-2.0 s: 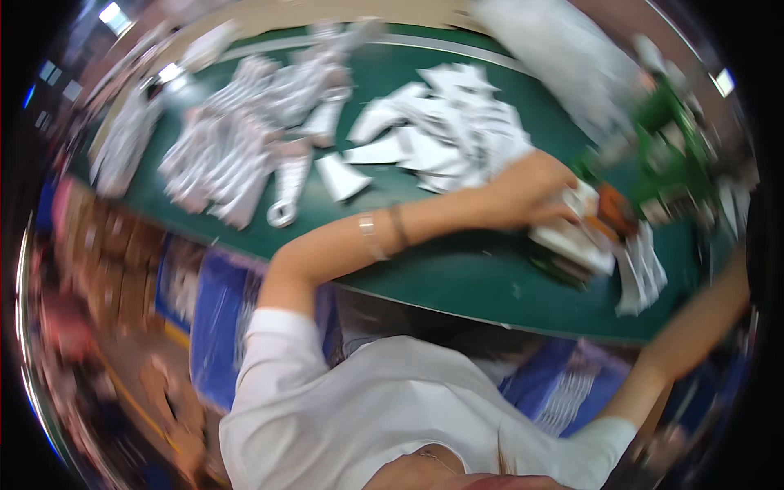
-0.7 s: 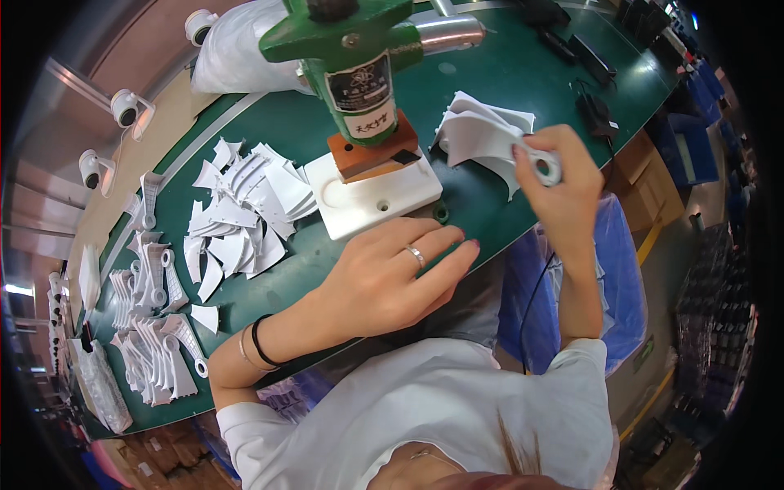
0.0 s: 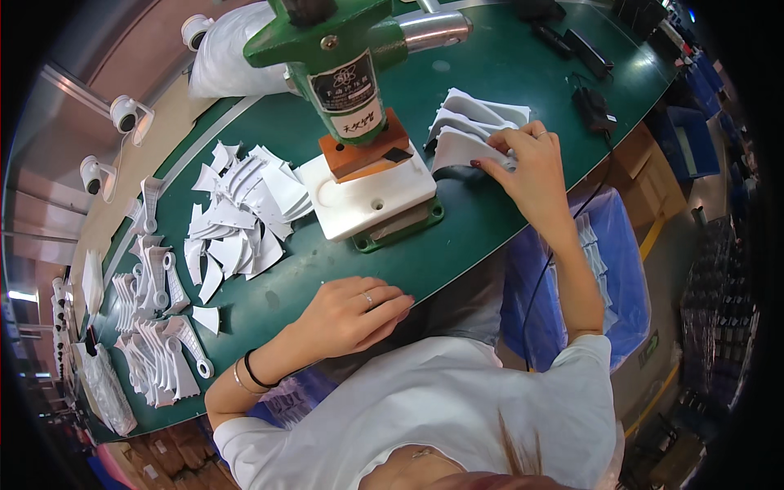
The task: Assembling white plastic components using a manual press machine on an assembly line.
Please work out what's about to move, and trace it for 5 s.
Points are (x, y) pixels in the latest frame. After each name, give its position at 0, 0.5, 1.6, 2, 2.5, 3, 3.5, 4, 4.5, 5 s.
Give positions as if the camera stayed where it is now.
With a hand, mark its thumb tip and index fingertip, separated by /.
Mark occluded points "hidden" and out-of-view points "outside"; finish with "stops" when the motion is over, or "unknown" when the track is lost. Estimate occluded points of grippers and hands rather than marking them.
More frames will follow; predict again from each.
white assembled plastic bracket: (470, 149) (469, 131) stops
white assembled plastic bracket: (496, 109) (496, 109) hidden hidden hidden (464, 85) (644, 204) (550, 326) (544, 319) (550, 321)
left hand: (398, 313)/(408, 299) (384, 317)/(399, 308) (372, 318)/(385, 314) (384, 310)/(387, 298) (382, 292)/(375, 276) (375, 286)/(369, 274) (390, 296)/(382, 274) (399, 300)/(392, 281) (384, 296)/(378, 280) (391, 304)/(381, 277)
right hand: (485, 161)/(497, 143) (478, 162)/(478, 100) (438, 139)/(435, 107) (420, 121)/(408, 95) (423, 88)/(418, 72) (428, 86)/(423, 75) (588, 170)/(592, 165) (550, 339)/(553, 335) (540, 331)/(544, 327) (562, 324)/(561, 332)

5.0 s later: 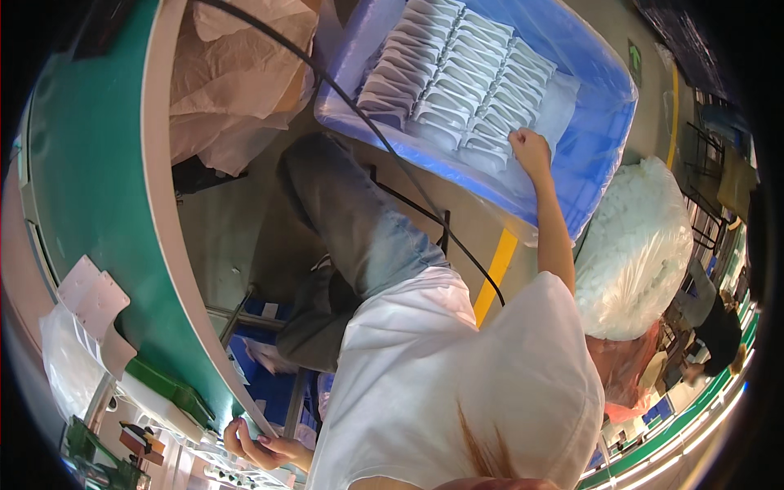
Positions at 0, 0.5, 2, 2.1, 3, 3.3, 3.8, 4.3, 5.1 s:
white assembled plastic bracket: (111, 333) (111, 333) (111, 333) (111, 333) (111, 333) (111, 333) (111, 333) (108, 295) hidden
stack of white plastic brackets: (91, 312) (91, 312) (91, 312) (91, 312) (86, 281) (94, 249) (94, 249) (94, 254) outside
left hand: (255, 436)/(235, 419) (249, 436)/(228, 418) (271, 409)/(246, 409) (270, 408)/(245, 410) (257, 419)/(244, 414) (272, 417)/(254, 417) (275, 420)/(255, 425) (279, 421)/(259, 429) (270, 431)/(257, 424)
right hand: (509, 134)/(515, 143) (495, 174)/(486, 164) (95, 351)/(53, 352) (90, 347)/(50, 351) (119, 291)/(72, 261) (91, 332)/(45, 257) (61, 308)/(41, 261) (119, 285)/(54, 247) unknown

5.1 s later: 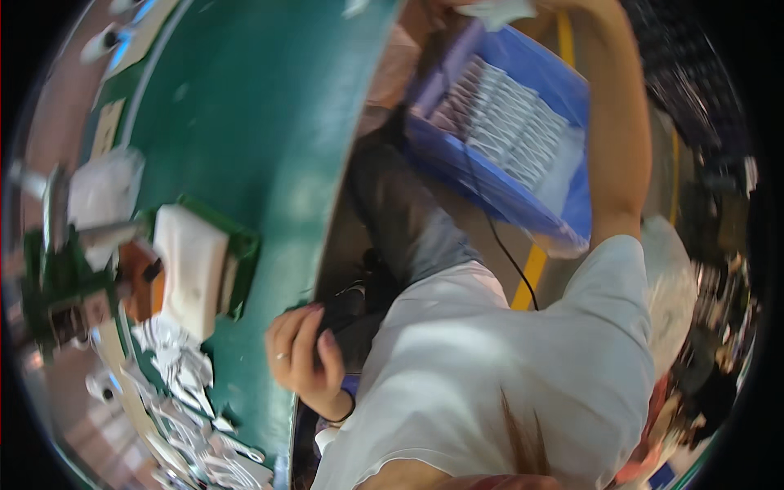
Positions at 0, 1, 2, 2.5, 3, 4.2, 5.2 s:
stack of white plastic brackets: (496, 12) (572, 139) (574, 141) (577, 146) (578, 149) (572, 143) (570, 144)
left hand: (325, 328)/(316, 310) (295, 255)/(286, 234) (294, 261)/(276, 234) (295, 256)/(276, 229) (307, 253)/(283, 226) (299, 257)/(274, 233) (296, 266)/(271, 242)
right hand: (445, 14)/outside (583, 147)/(586, 136) (576, 150)/(586, 132) (587, 151)/(594, 148) (590, 152)/(593, 153) (586, 145)/(584, 136) (579, 142)/(579, 138)

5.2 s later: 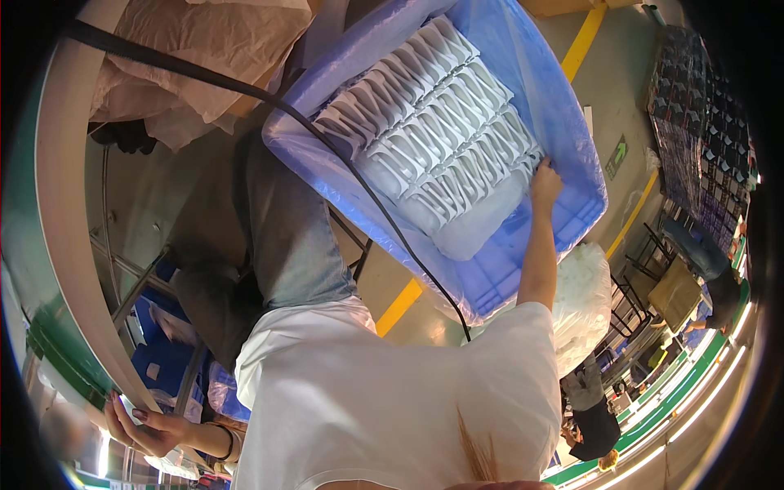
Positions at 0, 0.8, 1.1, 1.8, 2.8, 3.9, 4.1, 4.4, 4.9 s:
right hand: (543, 166)/(546, 161) (538, 163)/(545, 160) (548, 180)/(558, 177) (551, 184)/(552, 179) (549, 175)/(551, 171) (532, 164)/(537, 168) (533, 163)/(539, 168) (530, 173)/(539, 171) (534, 185)/(534, 180)

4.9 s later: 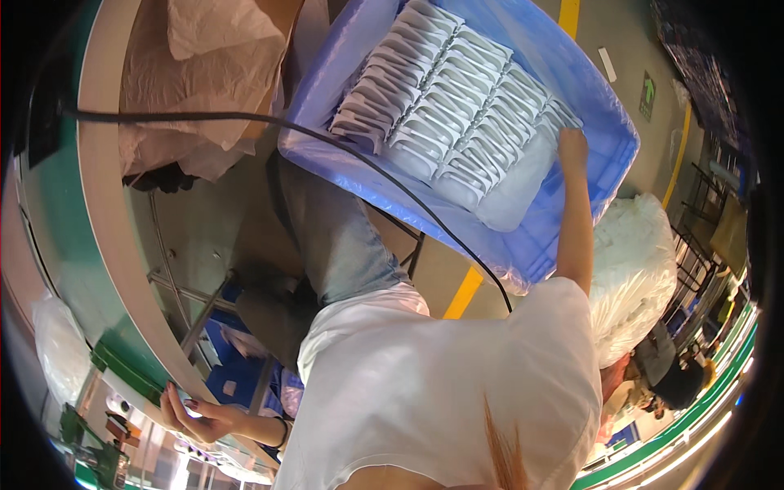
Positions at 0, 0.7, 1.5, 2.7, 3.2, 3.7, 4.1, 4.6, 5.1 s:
right hand: (564, 137)/(562, 132) (564, 142)/(563, 135) (562, 125)/(562, 123) (550, 137)/(553, 130) (552, 130)/(553, 125) (553, 128)/(555, 122) (556, 129)/(561, 123) (546, 114)/(570, 109) (546, 116)/(562, 103)

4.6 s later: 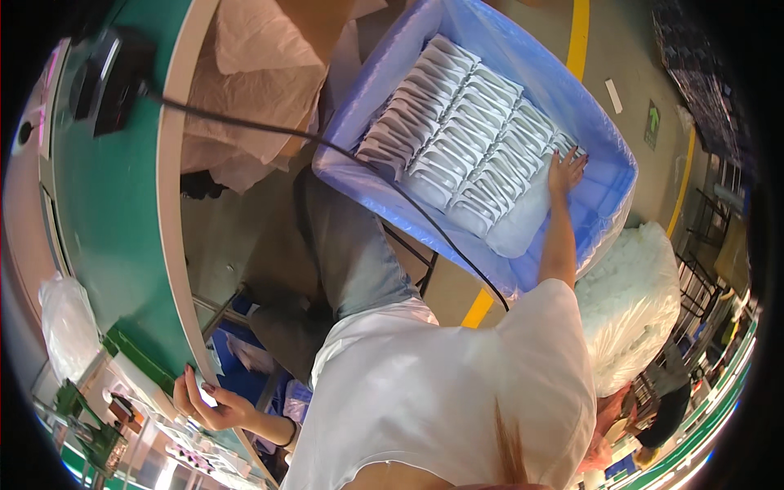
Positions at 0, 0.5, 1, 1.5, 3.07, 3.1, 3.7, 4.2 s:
white ribbed bracket with ring end: hidden hidden (219, 448) (219, 448) (219, 446) (217, 448) (180, 447) (177, 438)
white curved cover plate: hidden hidden (193, 473) (206, 445) (214, 474) (214, 474) (178, 456) (173, 446)
left hand: (197, 386)/(181, 369) (203, 378)/(188, 361) (220, 435)/(208, 434) (203, 432)/(204, 432) (232, 446)/(225, 447) (231, 448)/(220, 446) (173, 442)/(174, 430) (178, 437)/(172, 427)
right hand: (555, 148)/(577, 143) (554, 150)/(569, 138) (145, 467)/(130, 417) (194, 432)/(189, 437) (211, 452)/(205, 460) (213, 453)/(207, 461) (183, 432)/(174, 440) (181, 418)/(175, 428)

